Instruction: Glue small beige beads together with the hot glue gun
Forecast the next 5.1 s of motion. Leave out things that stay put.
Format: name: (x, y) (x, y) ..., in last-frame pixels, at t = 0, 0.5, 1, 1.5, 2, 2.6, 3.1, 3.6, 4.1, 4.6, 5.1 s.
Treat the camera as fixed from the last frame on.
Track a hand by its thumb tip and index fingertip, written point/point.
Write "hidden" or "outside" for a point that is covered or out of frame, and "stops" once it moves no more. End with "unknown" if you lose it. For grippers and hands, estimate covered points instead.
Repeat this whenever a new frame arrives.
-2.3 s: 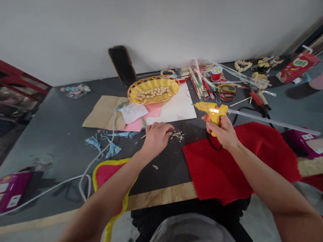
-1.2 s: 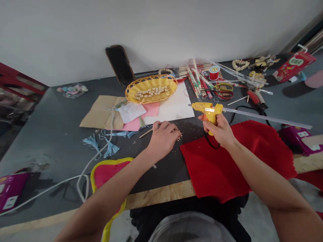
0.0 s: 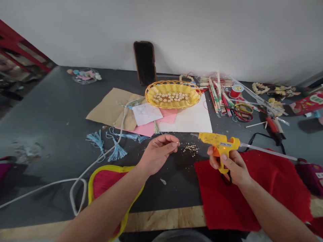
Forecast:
yellow hot glue gun: (221, 145) (216, 150) stops
right hand: (222, 155)/(212, 154) (218, 161)/(207, 162) (215, 163)/(206, 164) (215, 163)/(207, 166) (216, 163)/(209, 167) (216, 164)/(210, 169) (215, 164)/(211, 170) (215, 164)/(210, 170) (215, 165)/(210, 170) (215, 164)/(210, 169) (216, 164)/(209, 167)

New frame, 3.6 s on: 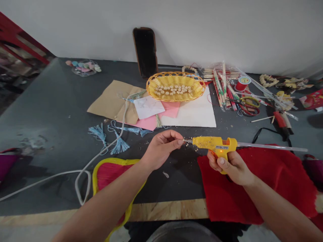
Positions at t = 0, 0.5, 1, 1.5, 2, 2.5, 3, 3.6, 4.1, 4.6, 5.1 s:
yellow hot glue gun: (218, 146) (218, 146) (219, 146) (219, 146) (225, 126) (217, 120) stops
small beige bead: (184, 141) (184, 140) (184, 140) (184, 140) (184, 139) (184, 139) (186, 142) (191, 149) stops
left hand: (184, 141)/(182, 140) (184, 141)/(182, 140) (184, 141)/(182, 140) (184, 141)/(182, 140) (185, 140)/(182, 138) (185, 140)/(182, 138) (186, 143)/(184, 140) (192, 150)/(190, 149) stops
right hand: (219, 159)/(214, 165) (219, 159)/(214, 164) (220, 159)/(213, 163) (220, 158)/(213, 162) (226, 127)/(223, 130) (229, 132)/(227, 127) (204, 146)/(201, 147) (196, 148)/(196, 149) stops

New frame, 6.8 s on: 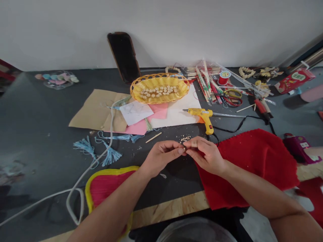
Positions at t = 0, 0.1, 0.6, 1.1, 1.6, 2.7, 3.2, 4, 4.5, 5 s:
yellow hot glue gun: (204, 115) (204, 115) (204, 115) (204, 115) (204, 115) (204, 115) (211, 110) (209, 128) (205, 133) (204, 135)
small beige bead: (184, 149) (182, 148) (179, 143) (179, 142) (178, 143) (177, 142) (176, 142) (170, 137) (171, 138) (172, 139)
left hand: (185, 150)/(185, 151) (184, 149)/(185, 149) (180, 144)/(180, 145) (180, 144)/(180, 145) (179, 143)/(177, 146) (179, 143)/(178, 146) (177, 143)/(176, 146) (171, 138)/(170, 141) stops
right hand: (189, 151)/(183, 147) (189, 151)/(182, 145) (186, 155)/(178, 142) (185, 155)/(177, 142) (201, 136)/(197, 128) (205, 126)/(210, 121) (214, 122)/(212, 118) (215, 132)/(202, 133) (210, 138)/(197, 130) (209, 140)/(196, 132)

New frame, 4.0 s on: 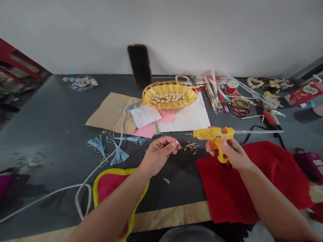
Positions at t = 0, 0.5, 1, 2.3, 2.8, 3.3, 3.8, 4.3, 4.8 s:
yellow hot glue gun: (217, 136) (212, 142) (211, 143) (211, 143) (213, 140) (205, 122) stops
small beige bead: (177, 143) (178, 144) (178, 145) (179, 145) (178, 143) (179, 145) (181, 145) (182, 146) (188, 154)
left hand: (178, 144)/(177, 146) (179, 144)/(178, 146) (179, 145)/(178, 146) (179, 145)/(178, 147) (179, 144)/(178, 146) (181, 146)/(179, 148) (182, 146)/(181, 150) (182, 147)/(181, 150) (190, 154)/(189, 158)
right hand: (222, 141)/(208, 141) (217, 146)/(204, 137) (215, 149)/(203, 139) (214, 149)/(202, 138) (216, 144)/(205, 143) (213, 125)/(210, 121) (199, 145)/(196, 146) (199, 145)/(198, 148) (194, 155)/(192, 155)

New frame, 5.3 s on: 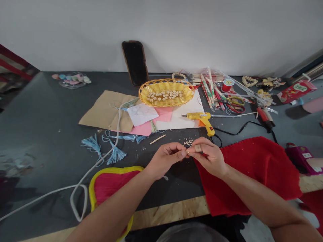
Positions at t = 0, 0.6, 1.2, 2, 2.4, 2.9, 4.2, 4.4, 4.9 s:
small beige bead: (186, 151) (187, 152) (187, 153) (188, 154) (188, 155) (189, 154) (194, 148) (193, 149) (189, 155)
left hand: (188, 152)/(188, 156) (188, 152)/(187, 156) (189, 152)/(188, 159) (189, 153)/(188, 158) (190, 154)/(188, 158) (189, 154)/(189, 155) (186, 152)/(184, 151) (184, 151)/(186, 147) (189, 155)/(189, 158)
right hand: (191, 152)/(187, 152) (192, 152)/(190, 155) (190, 156)/(185, 151) (190, 157)/(187, 153) (190, 156)/(188, 155) (191, 155)/(189, 153) (195, 151)/(194, 147) (195, 151)/(194, 148) (191, 157)/(189, 154)

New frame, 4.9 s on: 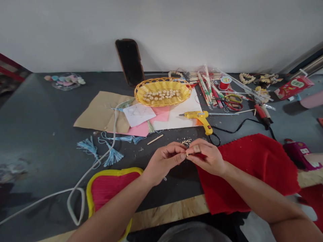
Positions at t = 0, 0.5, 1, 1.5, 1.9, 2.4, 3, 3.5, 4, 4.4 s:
yellow hot glue gun: (200, 117) (200, 117) (200, 117) (200, 118) (220, 107) (207, 131) (200, 137) stops
small beige bead: (187, 155) (187, 155) (186, 155) (172, 140) (173, 142) (164, 135) (167, 137) stops
left hand: (187, 155)/(187, 158) (186, 154)/(187, 158) (186, 155)/(186, 158) (172, 141)/(172, 143) (173, 143)/(173, 144) (165, 136)/(165, 137) (166, 138)/(167, 137) stops
right hand: (189, 157)/(186, 154) (189, 156)/(187, 155) (189, 157)/(187, 154) (202, 128)/(207, 122) (213, 125)/(215, 118) (208, 140)/(198, 142) (202, 147)/(195, 151) (201, 148)/(197, 154) (202, 148)/(199, 156) (201, 148)/(197, 154)

